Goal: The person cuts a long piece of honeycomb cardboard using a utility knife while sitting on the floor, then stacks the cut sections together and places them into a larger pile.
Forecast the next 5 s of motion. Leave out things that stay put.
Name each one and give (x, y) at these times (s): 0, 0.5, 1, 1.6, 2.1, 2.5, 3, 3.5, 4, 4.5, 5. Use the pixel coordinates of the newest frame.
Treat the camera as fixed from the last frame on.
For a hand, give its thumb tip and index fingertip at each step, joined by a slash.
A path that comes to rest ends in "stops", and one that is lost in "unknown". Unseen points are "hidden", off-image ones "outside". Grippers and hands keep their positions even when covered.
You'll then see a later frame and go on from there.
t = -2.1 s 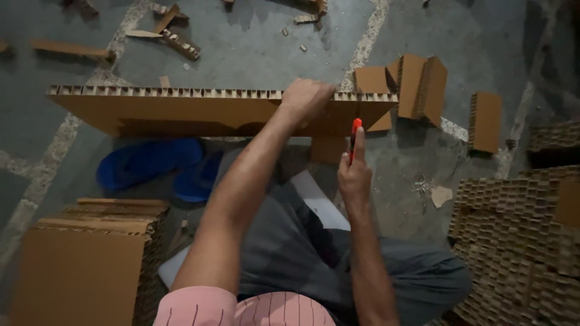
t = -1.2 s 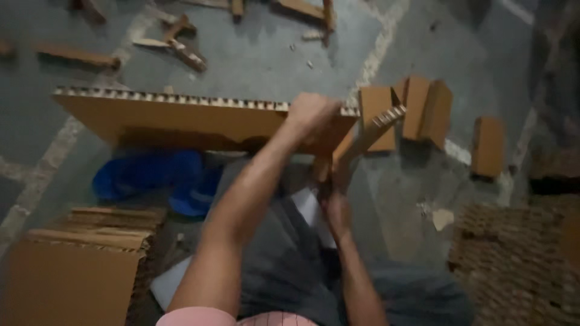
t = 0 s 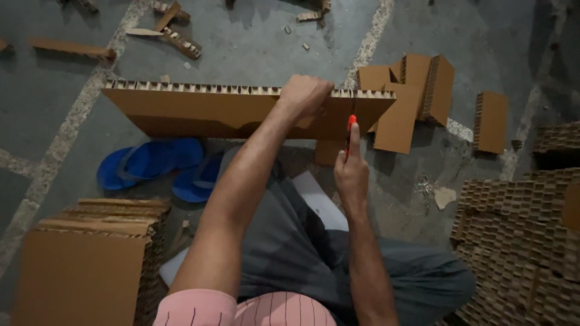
orange utility knife: (351, 129) (344, 134) (345, 131) (352, 153) (340, 154) (362, 140) (343, 119) (345, 109) (369, 135) (392, 157) (344, 129)
long honeycomb cardboard panel: (246, 110) (241, 119) (246, 116) (221, 112) (244, 110) (261, 104) (264, 102) (267, 96) (244, 93) (261, 106) (293, 105)
cut cardboard rectangle: hidden hidden hidden (380, 95) (417, 102) stops
cut cardboard rectangle: hidden hidden hidden hidden hidden hidden hidden hidden (355, 94) (361, 62) (361, 62)
left hand: (321, 107)/(322, 95) (318, 109)/(320, 100) (314, 111)/(320, 99) (311, 103)/(315, 94) (287, 101)/(291, 90) (308, 100)/(309, 86) (311, 96)/(311, 88) (311, 90)/(315, 81) (311, 82)/(315, 68) (284, 101)/(289, 90) (317, 102)/(319, 88)
right hand: (343, 152)/(360, 124) (332, 151)/(349, 126) (338, 154)/(349, 124) (343, 171)/(352, 145) (336, 163)/(345, 145) (350, 157)/(372, 133) (336, 143)/(351, 113) (334, 135)/(351, 104) (321, 158)/(322, 151) (375, 167)/(401, 145) (337, 150)/(354, 122)

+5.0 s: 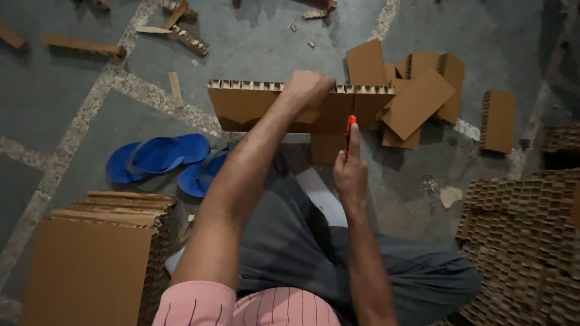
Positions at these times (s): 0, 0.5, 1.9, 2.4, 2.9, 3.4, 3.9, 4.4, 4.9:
orange utility knife: (350, 131) (351, 116) (401, 162) (358, 130) (377, 142) (393, 152) (366, 133) (356, 121) (341, 135)
long honeycomb cardboard panel: (299, 107) (300, 104) (303, 115) (332, 107) (332, 109) (346, 108) (354, 104) (349, 104) (330, 102)
cut cardboard rectangle: hidden hidden hidden hidden hidden (422, 114) (404, 163) stops
left hand: (323, 104)/(325, 90) (316, 100)/(322, 91) (294, 111)/(295, 98) (317, 104)/(325, 93) (321, 97)/(325, 89) (342, 98)/(345, 91) (325, 101)/(330, 85) (321, 102)/(326, 87) (319, 96)/(324, 83)
right hand: (343, 152)/(360, 124) (338, 145)/(353, 115) (388, 177)/(411, 155) (351, 153)/(365, 126) (332, 166)/(340, 154) (378, 162)/(400, 145) (356, 150)/(376, 124) (348, 141)/(364, 113) (328, 163)/(337, 141)

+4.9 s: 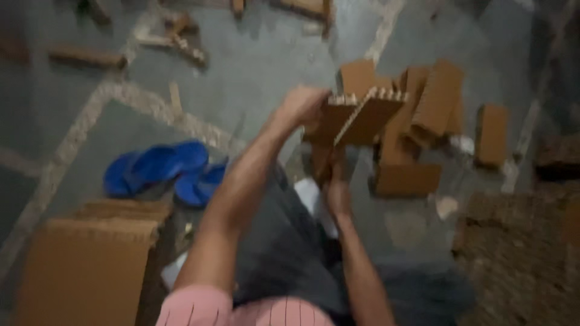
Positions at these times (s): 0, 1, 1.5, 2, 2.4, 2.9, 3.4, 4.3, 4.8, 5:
orange utility knife: (339, 149) (314, 168) (321, 204) stops
long honeycomb cardboard panel: (328, 120) (282, 105) (297, 120) (293, 122) hidden hidden hidden hidden hidden hidden
bundle of cut cardboard pieces: hidden hidden hidden hidden (319, 117) (326, 110) (326, 106) (322, 106) (321, 102) (322, 99)
cut cardboard rectangle: (399, 136) (399, 136) (399, 136) (399, 136) (399, 136) (399, 136) (399, 136) (399, 136) (369, 95) (369, 98)
cut cardboard rectangle: (438, 98) (438, 98) (438, 98) (438, 98) (438, 98) (438, 98) (418, 103) hidden hidden hidden
cut cardboard rectangle: (408, 179) (408, 179) (408, 179) (408, 179) (395, 176) (388, 182) (428, 104) hidden hidden hidden
cut cardboard rectangle: (370, 118) (364, 110) (347, 114) (328, 118) hidden hidden hidden hidden hidden hidden
left hand: (318, 114)/(322, 101) (261, 88)/(260, 77) (289, 101)/(280, 89) (301, 108)/(288, 92) (330, 135)/(318, 93) (334, 131)/(328, 94) (334, 127)/(329, 93) (341, 132)/(328, 92) (339, 126)/(328, 89) (340, 125)/(327, 87)
right hand: (326, 178)/(334, 157) (316, 179)/(317, 166) (343, 131)/(368, 121) (322, 129)/(355, 103) (379, 166)/(400, 162) (400, 185)/(434, 201) (424, 124)/(441, 124) (366, 139)/(377, 135) (359, 122)/(389, 118) (362, 123)/(396, 113)

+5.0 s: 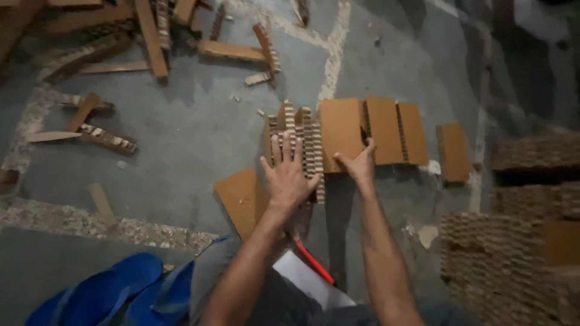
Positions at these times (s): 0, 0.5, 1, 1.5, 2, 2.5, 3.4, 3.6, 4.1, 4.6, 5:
bundle of cut cardboard pieces: (295, 152) (301, 152) (305, 151) (306, 152) (304, 151) (309, 150) (322, 148) (323, 152) (353, 150) (343, 160) (336, 166)
cut cardboard rectangle: (453, 153) (453, 153) (453, 153) (453, 153) (453, 153) (453, 153) (363, 146) hidden hidden hidden hidden
cut cardboard rectangle: (384, 130) (384, 130) (373, 123) (381, 123) (413, 123) hidden hidden hidden hidden hidden hidden
left hand: (320, 178)/(298, 138) (327, 181)/(301, 139) (329, 183)/(303, 143) (328, 185)/(301, 144) (327, 180)/(300, 139) (325, 182)/(297, 141) (329, 177)/(307, 138) (312, 161)/(286, 129) (317, 180)/(295, 135) (303, 179)/(293, 147) (312, 168)/(289, 160)
right hand: (336, 157)/(367, 141) (352, 175)/(352, 160) (366, 147)/(387, 121) (370, 146)/(394, 124) (397, 143)/(432, 122) (353, 163)/(361, 143) (374, 174)/(368, 167) (372, 152)/(360, 149) (372, 180)/(378, 169) (352, 192)/(364, 176) (362, 189)/(362, 185)

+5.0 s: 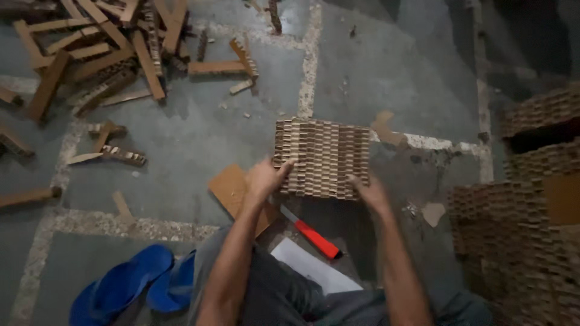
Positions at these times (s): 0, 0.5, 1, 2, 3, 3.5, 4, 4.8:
orange utility knife: (315, 238) (315, 238) (315, 238) (315, 238) (278, 213) (225, 189) (296, 182) (338, 196)
full-length honeycomb cardboard panel: hidden hidden hidden hidden outside outside outside (78, 307)
bundle of cut cardboard pieces: (322, 159) (342, 157) outside hidden hidden hidden hidden hidden
left hand: (292, 164)/(274, 161) (302, 175)/(295, 160) (510, 152)/(514, 165) (519, 186)/(508, 171) outside outside outside (277, 166)/(273, 152)
right hand: (353, 178)/(357, 175) (383, 198)/(394, 174) outside outside (281, 225)/(285, 214) (227, 212)/(243, 191) (289, 203)/(307, 188) (328, 212)/(335, 204)

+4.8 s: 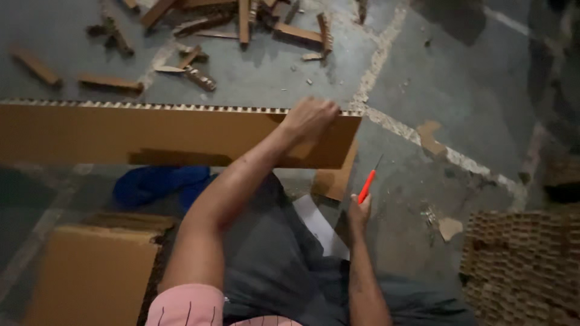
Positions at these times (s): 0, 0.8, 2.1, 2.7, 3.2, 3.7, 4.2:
orange utility knife: (367, 185) (380, 193) (362, 163) (392, 186) (404, 167) (417, 158) (373, 177)
full-length honeycomb cardboard panel: (172, 136) (206, 122) (228, 119) (217, 119) (128, 109) (196, 119) (234, 134)
narrow cardboard offcut strip: hidden hidden hidden (391, 160) (405, 158) hidden hidden
left hand: (332, 123)/(333, 109) (348, 137)/(348, 130) (348, 131)/(349, 125) (349, 139)/(346, 130) (348, 129)/(344, 128) (310, 136)/(312, 130) (346, 147)/(350, 130)
right hand: (354, 195)/(361, 191) (367, 205)/(381, 196) (351, 183)/(364, 163) (378, 191)/(389, 189) (392, 149)/(399, 153) (401, 168)/(416, 155) (364, 197)/(381, 176)

